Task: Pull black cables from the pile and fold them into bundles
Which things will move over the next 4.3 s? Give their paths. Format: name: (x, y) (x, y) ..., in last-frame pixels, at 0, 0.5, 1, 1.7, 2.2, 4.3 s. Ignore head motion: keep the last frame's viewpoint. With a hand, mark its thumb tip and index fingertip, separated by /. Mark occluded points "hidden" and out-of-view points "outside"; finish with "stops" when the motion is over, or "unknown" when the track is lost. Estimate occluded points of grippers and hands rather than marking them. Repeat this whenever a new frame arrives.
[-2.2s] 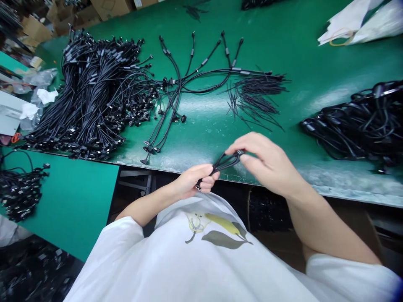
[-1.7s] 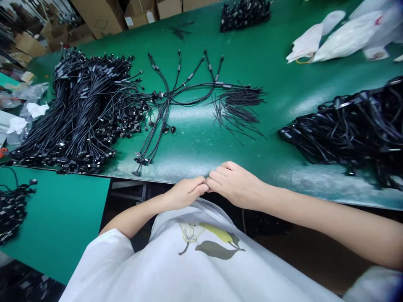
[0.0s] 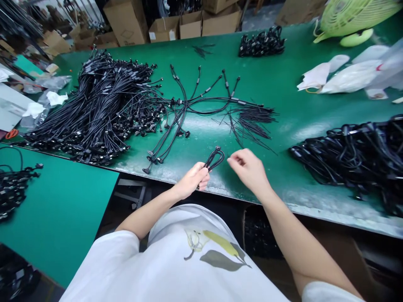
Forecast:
black cable: (212, 163) (210, 168) (222, 167) (218, 167) (216, 171) (218, 166)
thin black twist tie: (227, 159) (225, 173) hidden hidden hidden hidden
left hand: (211, 168)/(207, 172) (208, 165)/(215, 169) (209, 176)/(215, 175) (216, 182)/(211, 182) (214, 180)/(216, 182) (219, 173)/(215, 167)
right hand: (229, 160)/(231, 163) (226, 171)/(229, 174) (213, 180)/(211, 182) (213, 179)/(215, 180) (213, 182)/(213, 181) (216, 171)/(227, 183)

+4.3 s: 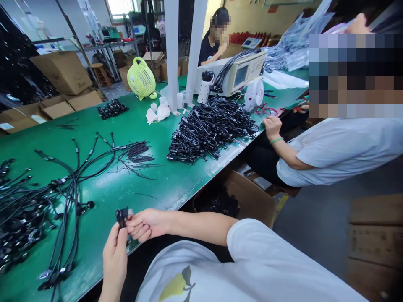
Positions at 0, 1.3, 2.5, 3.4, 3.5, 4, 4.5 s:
black cable: (122, 220) (166, 165) hidden hidden hidden hidden hidden
black cable: hidden hidden (8, 242) (80, 246) (94, 232) (100, 231) (114, 247)
left hand: (126, 225)/(127, 219) (104, 230)/(107, 223) outside/(7, 286) (68, 251)/(87, 236) (91, 246)/(108, 238) (83, 244)/(105, 246) (114, 244)/(131, 246)
right hand: (122, 227)/(135, 228) (169, 169)/(161, 160) unknown

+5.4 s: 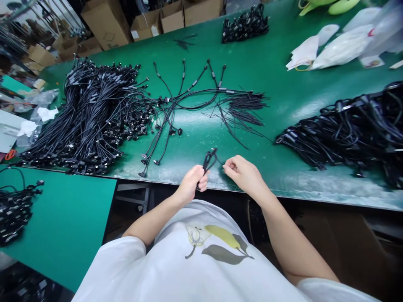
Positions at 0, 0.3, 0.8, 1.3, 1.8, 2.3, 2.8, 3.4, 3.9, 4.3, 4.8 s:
black cable: (207, 164) (205, 163) (203, 165) (201, 167) (191, 162) (196, 161) (207, 156) (294, 135) (294, 126) hidden hidden
thin black twist tie: (220, 163) (199, 164) hidden hidden hidden hidden hidden hidden hidden hidden hidden
left hand: (207, 167)/(208, 171) (203, 165)/(211, 163) (204, 176)/(205, 183) (203, 171)/(205, 172) (187, 155)/(204, 170) (202, 169)/(204, 161) (212, 161)/(213, 160) (218, 175)/(221, 172) (196, 171)/(199, 169) (181, 166)/(186, 164) (163, 166)/(164, 157)
right hand: (224, 167)/(226, 170) (207, 173)/(208, 176) (205, 180)/(205, 180) (204, 170)/(206, 174) (200, 163)/(203, 171) (199, 162)/(205, 170) (220, 160)/(216, 162) (301, 138)/(312, 124) (285, 134)/(318, 114) (231, 98)/(229, 97) (228, 56)/(230, 51)

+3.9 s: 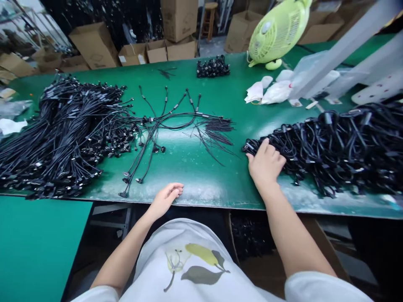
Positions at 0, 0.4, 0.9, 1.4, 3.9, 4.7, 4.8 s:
black cable: hidden hidden hidden (141, 154) (163, 181) (174, 184) (172, 183)
left hand: (178, 189)/(181, 186) (163, 184)/(168, 181) (145, 184)/(147, 175) (136, 167)/(137, 166) (164, 190)/(167, 187) (171, 192)/(174, 194) (172, 192)/(176, 194)
right hand: (248, 153)/(267, 139) (205, 123)/(204, 122) (200, 91)/(202, 87) unknown

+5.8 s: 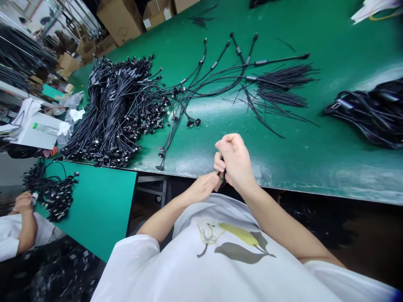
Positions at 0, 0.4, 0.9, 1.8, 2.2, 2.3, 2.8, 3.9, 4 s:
black cable: (222, 174) (224, 173) (233, 175) (235, 157) (237, 160) (234, 154) (233, 176) (214, 140) (214, 140)
left hand: (221, 175)/(220, 187) (226, 166)/(232, 181) (236, 170)/(239, 179) (232, 157)/(235, 168) (234, 159)/(239, 168) (230, 157)/(232, 167) (231, 180)/(226, 184) (211, 142)/(219, 144) (212, 144)/(221, 145)
right hand: (215, 143)/(223, 146) (222, 132)/(221, 143) (238, 125)/(232, 142) (229, 141)/(222, 141) (238, 143)/(236, 145) (237, 151)/(238, 138) (236, 180)/(242, 182) (224, 146)/(222, 147) (224, 152)/(221, 152)

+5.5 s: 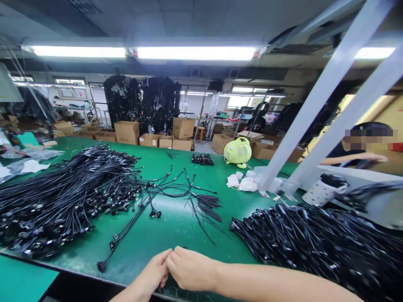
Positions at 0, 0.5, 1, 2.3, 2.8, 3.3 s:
black cable: (165, 284) (162, 241) (158, 263) (183, 243) (246, 226) hidden
black cable: (144, 206) (144, 206) (144, 206) (144, 206) (144, 206) (146, 196)
left hand: (182, 259)/(182, 267) (166, 228)/(168, 238) (160, 231)/(173, 253) (179, 246)/(179, 260) (152, 235)/(155, 228) (135, 223)/(136, 222)
right hand: (171, 276)/(175, 271) (164, 248)/(164, 252) (165, 265)/(166, 278) (180, 238)/(182, 230) (239, 227)/(247, 219) (206, 218)/(201, 207)

